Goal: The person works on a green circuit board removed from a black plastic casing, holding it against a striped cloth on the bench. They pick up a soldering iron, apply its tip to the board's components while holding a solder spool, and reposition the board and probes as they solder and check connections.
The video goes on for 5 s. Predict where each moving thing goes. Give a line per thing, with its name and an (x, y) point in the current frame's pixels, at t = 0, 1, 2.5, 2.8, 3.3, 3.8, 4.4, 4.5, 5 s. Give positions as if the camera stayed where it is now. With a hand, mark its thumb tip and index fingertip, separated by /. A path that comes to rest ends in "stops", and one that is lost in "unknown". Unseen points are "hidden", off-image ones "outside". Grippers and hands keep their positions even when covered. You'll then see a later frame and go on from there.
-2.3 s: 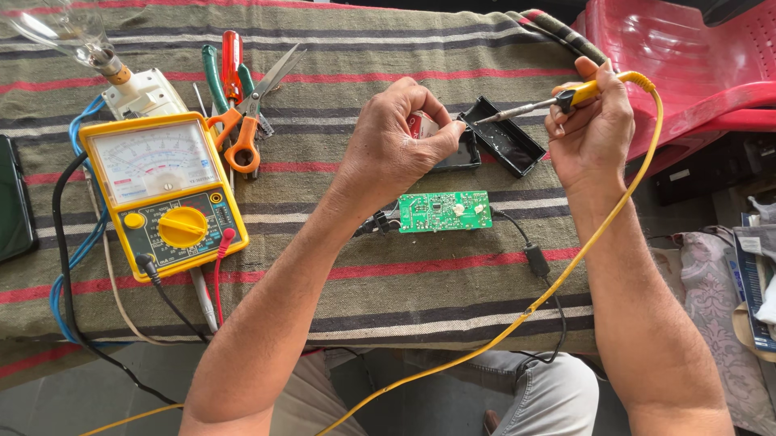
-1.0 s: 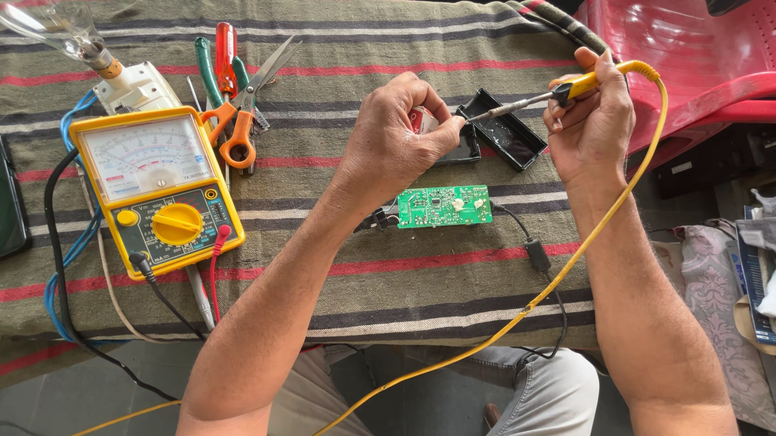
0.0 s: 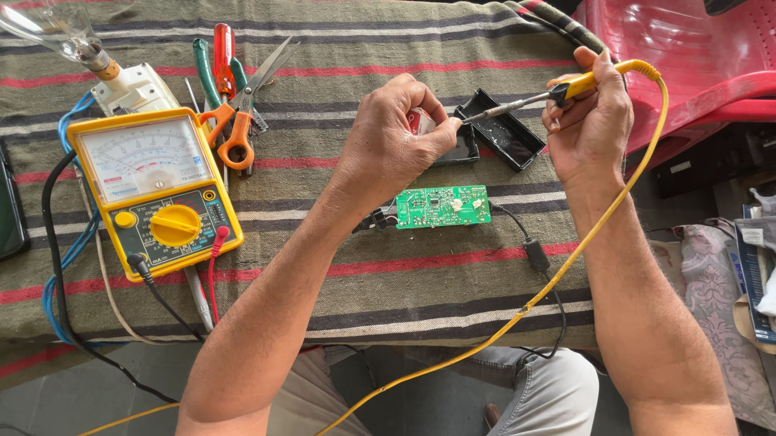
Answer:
yellow soldering iron: (572, 88) (572, 90) (574, 88) (573, 88) (578, 88) (582, 88) (588, 88) (590, 88) (597, 85)
red solder spool: (418, 121) (418, 122) (417, 120) (418, 121) (412, 118) (411, 115) (392, 104) (390, 104) (381, 100)
left hand: (458, 127)/(438, 132) (456, 128)/(436, 133) (456, 129)/(435, 130) (457, 130)/(436, 132) (451, 123)/(437, 119) (432, 121)/(425, 117) (420, 102)/(408, 99) (418, 100)/(407, 99) (416, 94)/(417, 99)
right hand: (610, 56)/(581, 53) (611, 57)/(581, 53) (613, 56)/(583, 53) (613, 56)/(583, 52) (617, 57)/(588, 52) (625, 57)/(595, 48) (638, 59)/(607, 48) (642, 57)/(609, 48) (651, 57)/(615, 50)

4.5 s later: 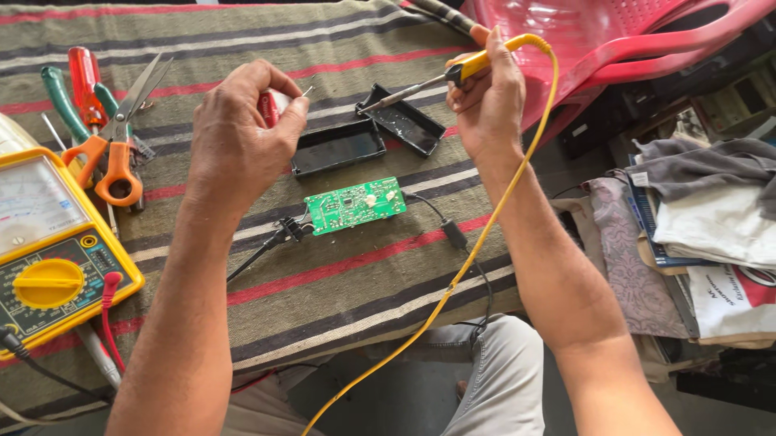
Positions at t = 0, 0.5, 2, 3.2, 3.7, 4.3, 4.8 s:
red solder spool: (274, 108) (263, 106) (272, 111) (289, 120) (302, 126) (309, 131) (313, 129)
left hand: (302, 100)/(291, 100) (298, 94)/(301, 99) (311, 99)/(306, 100) (328, 119)/(331, 114) (347, 129)/(341, 124) (351, 131)/(345, 127) (345, 127)/(340, 123)
right hand: (501, 35)/(475, 30) (508, 34)/(480, 31) (505, 33)/(477, 31) (500, 35)/(473, 30) (490, 40)/(465, 35) (480, 44)/(457, 43) (480, 45)/(458, 44)

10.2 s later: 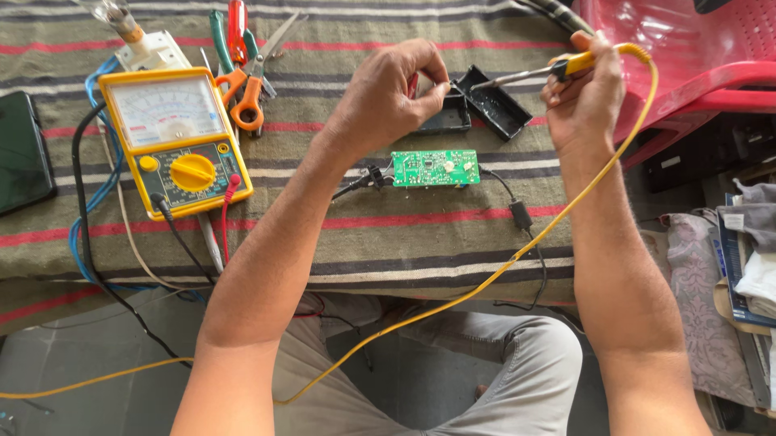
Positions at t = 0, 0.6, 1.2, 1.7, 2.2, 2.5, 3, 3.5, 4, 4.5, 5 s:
yellow soldering iron: (572, 65) (605, 70) (644, 130) (687, 270) (707, 353) (638, 254) (617, 208) (607, 200) (549, 193) (555, 201) (556, 197)
red solder spool: (417, 86) (402, 77) (392, 69) (396, 84) (407, 104) (411, 117) hidden hidden hidden hidden (381, 126)
green circuit board: (435, 167) (435, 167) (435, 167) (435, 167) (435, 167) (435, 167) (437, 171) (440, 168) (435, 148) (448, 149) (441, 147)
black cable with ferrite bead: (520, 214) (520, 214) (520, 214) (520, 214) (520, 214) (520, 214) (520, 214) (520, 214) (501, 207) (508, 202) (511, 200)
left hand: (442, 90)/(438, 85) (433, 77)/(423, 77) (424, 67)/(411, 73) (427, 89)/(411, 95) (435, 115)/(423, 116) (435, 142)/(426, 128) (433, 182)/(422, 134) (416, 196)/(403, 158) (404, 162)/(404, 129) (426, 178)/(414, 130) (399, 146)/(398, 127)
right hand: (596, 40)/(577, 37) (650, 32)/(612, 57) (647, 91)/(626, 98) (717, 232)/(684, 216) outside/(763, 315) (697, 287)/(669, 264) (649, 237)/(634, 217) (599, 224)/(607, 209) (504, 226)/(519, 203) (522, 231)/(530, 212) (529, 232)/(531, 209)

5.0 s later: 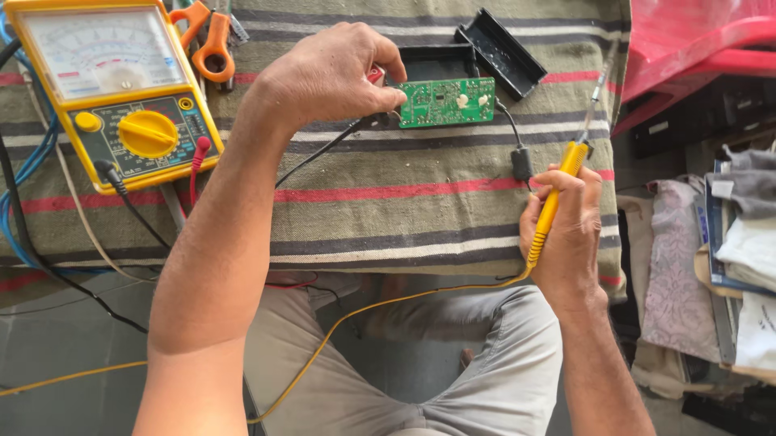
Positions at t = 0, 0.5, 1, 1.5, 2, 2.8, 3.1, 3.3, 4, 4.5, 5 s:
yellow soldering iron: (571, 162) (643, 99) (633, 128) (596, 163) (599, 192) (595, 196) (595, 199) (602, 196) (612, 194) stops
red solder spool: (376, 75) (376, 76) (375, 79) (374, 65) (376, 49) (402, 76) (405, 80) (413, 91) (432, 106) (438, 112) (440, 117)
green circuit board: (446, 102) (447, 104) (448, 99) (471, 92) stops
black cable with ferrite bead: (521, 165) (561, 120) (539, 138) stops
left hand: (397, 100)/(395, 78) (395, 102)/(394, 84) (397, 101)/(393, 85) (399, 82)/(394, 59) (405, 61)/(417, 57) (420, 81)/(422, 80) (428, 87)/(427, 82) (440, 106)/(440, 97) (476, 131)/(469, 124) (474, 131)/(462, 127) (467, 134)/(454, 135)
right hand: (536, 200)/(543, 175) (595, 146)/(605, 122) (579, 156)/(598, 154) (591, 209)/(614, 164) (638, 217)/(603, 195) (632, 208)/(604, 203) (636, 210)/(604, 207) (645, 207)/(608, 203) (647, 194)/(622, 197) stops

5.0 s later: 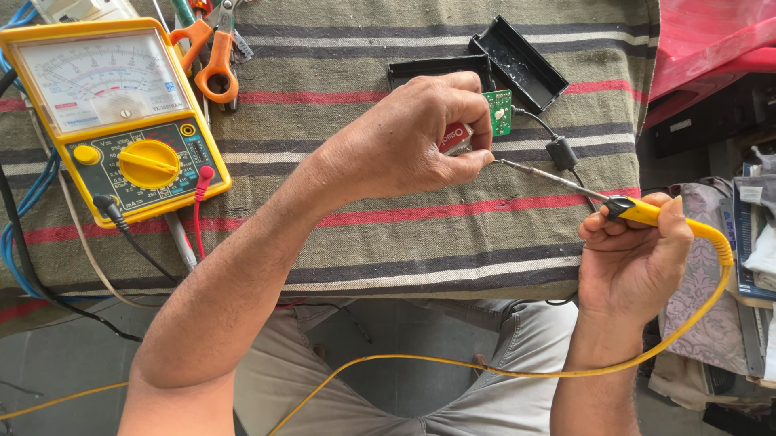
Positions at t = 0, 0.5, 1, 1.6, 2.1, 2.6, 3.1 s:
yellow soldering iron: (635, 211) (635, 212) (636, 213) (635, 213) (633, 211) (646, 213) outside
red solder spool: (456, 138) (457, 141) (457, 142) (457, 143) (455, 141) (425, 92) outside
left hand: (486, 157)/(472, 157) (484, 160)/(470, 158) (484, 161)/(470, 159) (483, 162)/(468, 160) (481, 159)/(465, 157) (478, 103)/(457, 110) outside
right hand: (678, 212)/(649, 216) (676, 215)/(649, 217) (678, 216)/(648, 218) (679, 216)/(647, 219) (676, 214)/(646, 218) (693, 238)/(660, 215) outside

